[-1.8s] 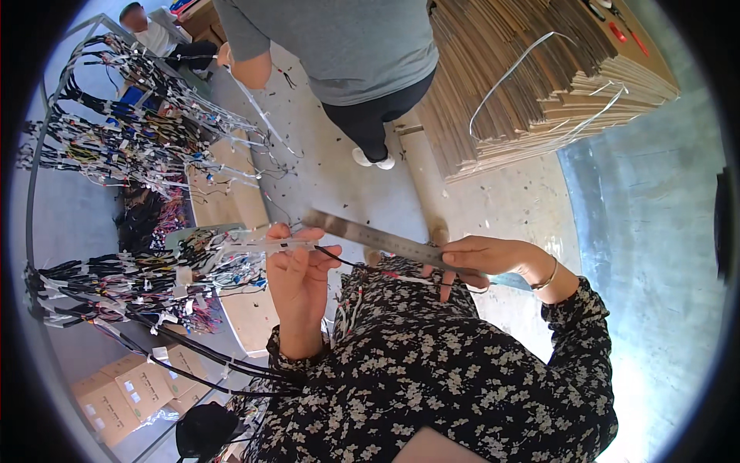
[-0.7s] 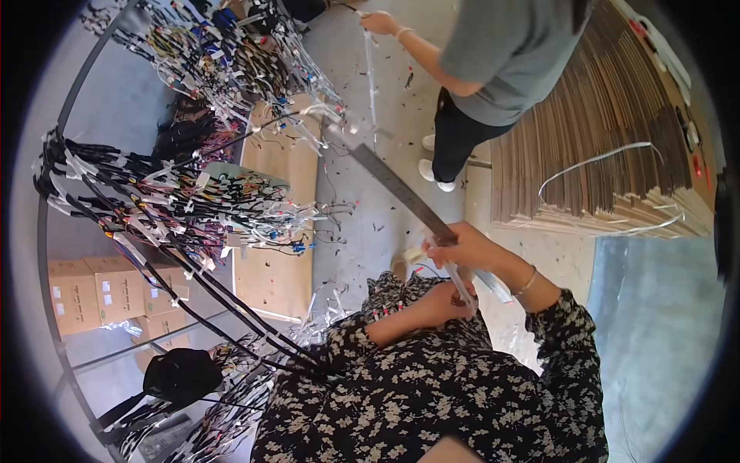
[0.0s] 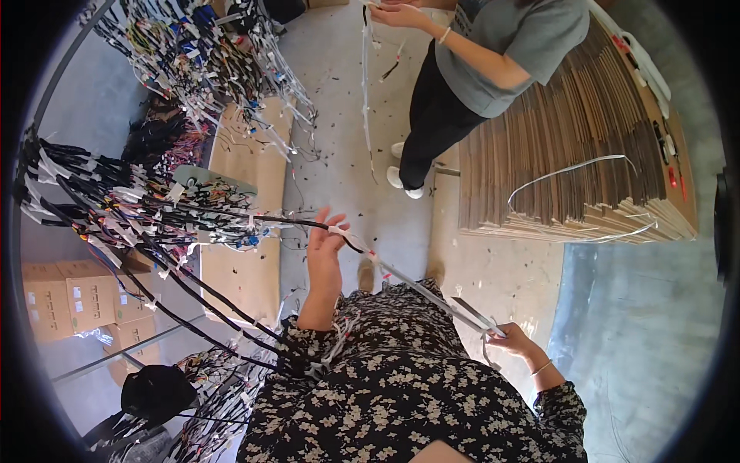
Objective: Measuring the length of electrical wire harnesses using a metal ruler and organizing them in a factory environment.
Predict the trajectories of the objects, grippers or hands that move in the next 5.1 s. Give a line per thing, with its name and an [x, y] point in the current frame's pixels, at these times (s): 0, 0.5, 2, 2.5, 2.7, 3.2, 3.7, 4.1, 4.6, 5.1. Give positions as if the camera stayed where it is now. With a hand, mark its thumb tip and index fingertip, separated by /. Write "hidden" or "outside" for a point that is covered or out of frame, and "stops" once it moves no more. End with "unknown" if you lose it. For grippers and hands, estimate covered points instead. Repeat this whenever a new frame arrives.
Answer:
metal ruler: [476, 316] [521, 264] [414, 201] [404, 211] [400, 209] [402, 212] [395, 215] [403, 231] [443, 270] [442, 265]
black and white wire harness: [341, 234] [359, 237] [366, 230] [367, 232] [364, 231] [367, 237] [369, 240] [374, 246] [375, 242] [373, 248]
left hand: [338, 234]/[332, 214] [361, 239]/[361, 231] [368, 235]/[364, 225] [368, 236]/[365, 225] [367, 236]/[364, 224] [370, 242]/[369, 231] [373, 245]/[371, 235] [379, 254]/[377, 241] [380, 251]/[377, 224] [378, 256]/[380, 240]
right hand: [485, 341]/[484, 336] [501, 297]/[497, 288] [389, 247]/[383, 236] [390, 250]/[384, 240] [388, 250]/[382, 240] [393, 255]/[391, 251] [402, 267]/[415, 264] [427, 289]/[428, 267] [476, 294]/[470, 311] [474, 300]/[482, 308]

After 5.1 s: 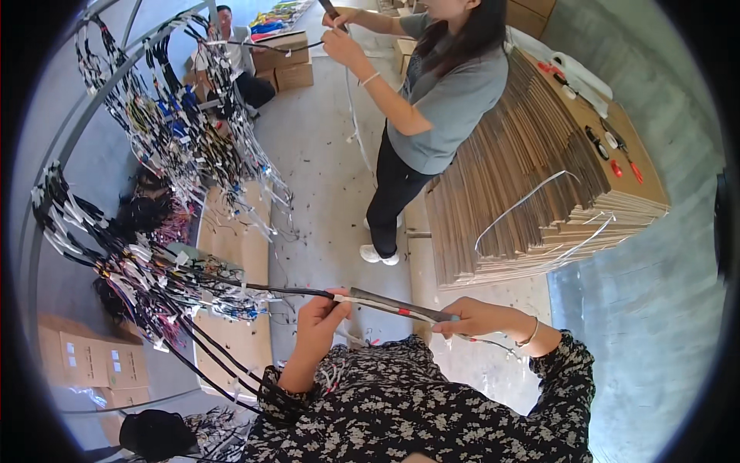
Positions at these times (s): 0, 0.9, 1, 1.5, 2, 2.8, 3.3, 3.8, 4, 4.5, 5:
metal ruler: [405, 307] [407, 327] [406, 326] [406, 322] [401, 329] [433, 340] [438, 347] [444, 352] [439, 354] [327, 275] [240, 347]
black and white wire harness: [342, 299] [344, 327] [344, 327] [342, 312] [328, 313] [341, 309] [339, 308] [345, 312] [343, 311] [327, 331] [273, 366]
left hand: [347, 304]/[348, 292] [342, 334]/[349, 327] [340, 327]/[349, 322] [341, 313]/[345, 316] [312, 309]/[312, 311] [282, 295]/[282, 306] [277, 294]/[280, 303] [278, 294]/[280, 311] [288, 295]/[290, 311] [333, 345]/[346, 326] [328, 330]/[332, 324]
right hand: [438, 331]/[450, 338] [451, 336]/[469, 348] [452, 337]/[470, 348] [446, 339]/[462, 351] [450, 352]/[466, 358] [477, 357]/[480, 372] [483, 365]/[484, 374] [493, 373]/[481, 380] [497, 374]/[484, 380] [373, 319]/[364, 304] [294, 371]/[275, 356]

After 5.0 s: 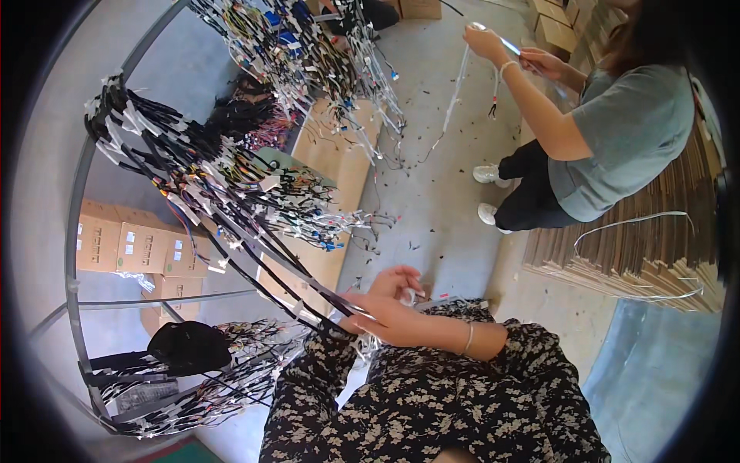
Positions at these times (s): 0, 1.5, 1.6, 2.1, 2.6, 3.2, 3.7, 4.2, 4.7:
metal ruler: [306, 279] hidden hidden [447, 237] [493, 226] [584, 202] [567, 217] [507, 221] [641, 225]
black and white wire harness: [335, 303] [269, 299] [271, 299] hidden hidden hidden hidden hidden hidden
black and white wire harness: hidden [340, 229] [347, 227] [418, 276] [434, 273] [452, 272] [445, 270] [444, 252] [455, 240]
left hand: [407, 280]/[413, 274] [433, 302]/[415, 304] [434, 303]/[416, 304] [426, 282]/[412, 273] [437, 274]/[434, 237] [476, 292]/[477, 285] [494, 286]/[492, 275] [450, 255]/[452, 235] [410, 279]/[407, 270]
right hand: [356, 321]/[342, 298] [354, 233]/[361, 231] [365, 234]/[371, 233] [467, 307]/[468, 304] [502, 313]/[504, 307] [540, 326]/[533, 321] [556, 337]/[550, 323] [537, 317]/[529, 307] [590, 302]/[576, 292]

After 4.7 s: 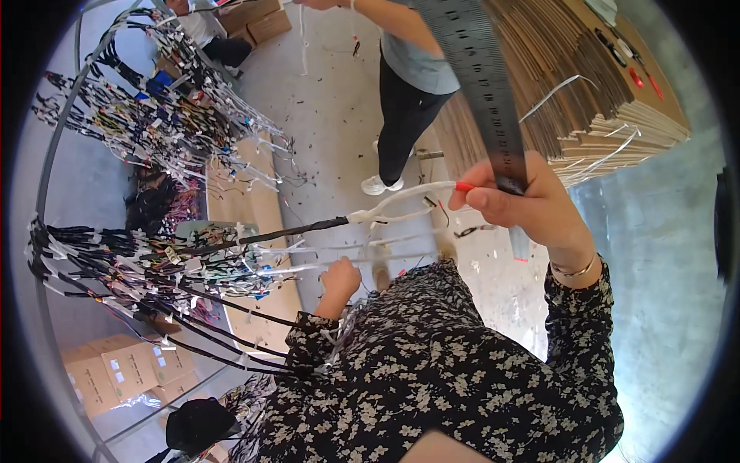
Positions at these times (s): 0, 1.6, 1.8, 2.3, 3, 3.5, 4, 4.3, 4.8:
metal ruler: [486, 98] [364, 142] [352, 150] [406, 135] [422, 267] [423, 263] [423, 260] [432, 268] [409, 269]
black and white wire harness: [356, 216] [341, 221] [337, 215] [359, 249] [341, 263] [341, 274] [338, 270] [334, 273] [335, 279]
left hand: [351, 273]/[345, 266] [413, 299]/[415, 292] [386, 296]/[379, 289] [385, 265]/[372, 216] [348, 260]/[335, 257] [349, 274]/[339, 267] [336, 270]/[336, 257] [332, 271]/[343, 274] [337, 276]/[342, 282]
right hand: [472, 197]/[459, 197] [404, 203]/[405, 206] [400, 212]/[401, 215] [460, 248]/[451, 251] [478, 276]/[471, 294] [496, 276]/[506, 280] [497, 275]/[522, 279] [502, 282]/[525, 283] [458, 279]/[458, 286]

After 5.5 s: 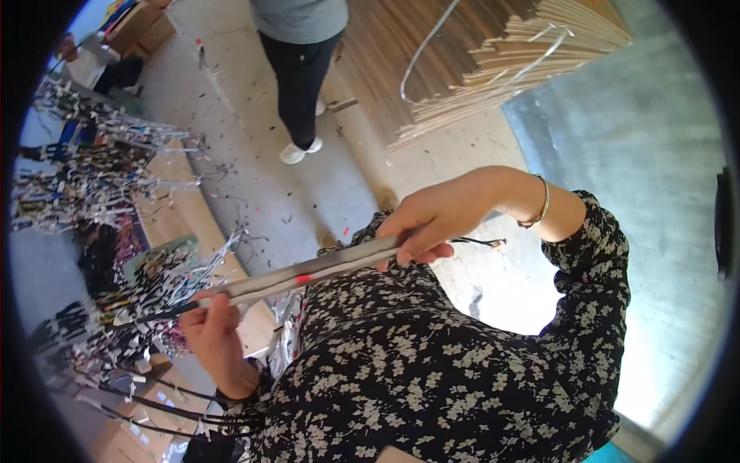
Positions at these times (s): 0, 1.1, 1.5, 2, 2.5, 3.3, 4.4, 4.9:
metal ruler: [324, 264] [367, 264] [365, 268] [367, 270] [368, 273] hidden hidden [218, 225]
black and white wire harness: [210, 302] [197, 301] [193, 301] [194, 302] [194, 302] [231, 277] [236, 377] [218, 384]
left hand: [218, 298]/[215, 300] [176, 312]/[181, 304] [174, 309]/[182, 303] [172, 305]/[178, 301] [167, 296]/[177, 310] [259, 270]/[263, 240] [330, 299]/[330, 284] [264, 285]/[258, 282]
right hand: [403, 260]/[389, 270] [441, 264]/[457, 267] [447, 265]/[452, 267] [452, 268]/[458, 271] [457, 271]/[455, 273] [234, 270]/[217, 248] [208, 260]/[207, 258] [247, 254]/[261, 244]

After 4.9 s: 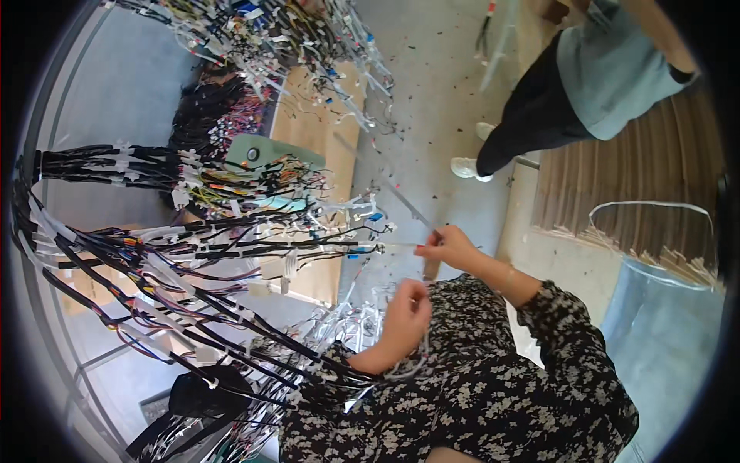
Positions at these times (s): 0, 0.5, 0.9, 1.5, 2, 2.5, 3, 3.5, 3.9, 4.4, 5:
metal ruler: [405, 203] [501, 294] [501, 329] [509, 347] [502, 347] [494, 348] [522, 352] [531, 356] [538, 359] [532, 358] [531, 371]
black and white wire harness: [382, 244] [414, 280] [418, 306] [420, 338] [411, 332] [417, 335] [420, 343] stops
left hand: [426, 300]/[423, 293] [423, 286]/[413, 261] [426, 309]/[419, 281] [419, 337]/[426, 327] [412, 328]/[413, 319] [416, 326]/[419, 319] [389, 321]/[392, 324] [367, 301]/[370, 315] [365, 300]/[367, 317] [365, 297]/[366, 314] [355, 301]/[367, 299]
right hand: [416, 253]/[430, 251] [529, 327]/[509, 339] [558, 359]/[539, 374] [564, 376]/[578, 377] [521, 349]/[519, 362] [522, 364]/[526, 374] [555, 374]/[546, 371] [561, 388]/[553, 373] [568, 383]/[568, 371] [568, 384]/[573, 374] [571, 397]/[563, 389]

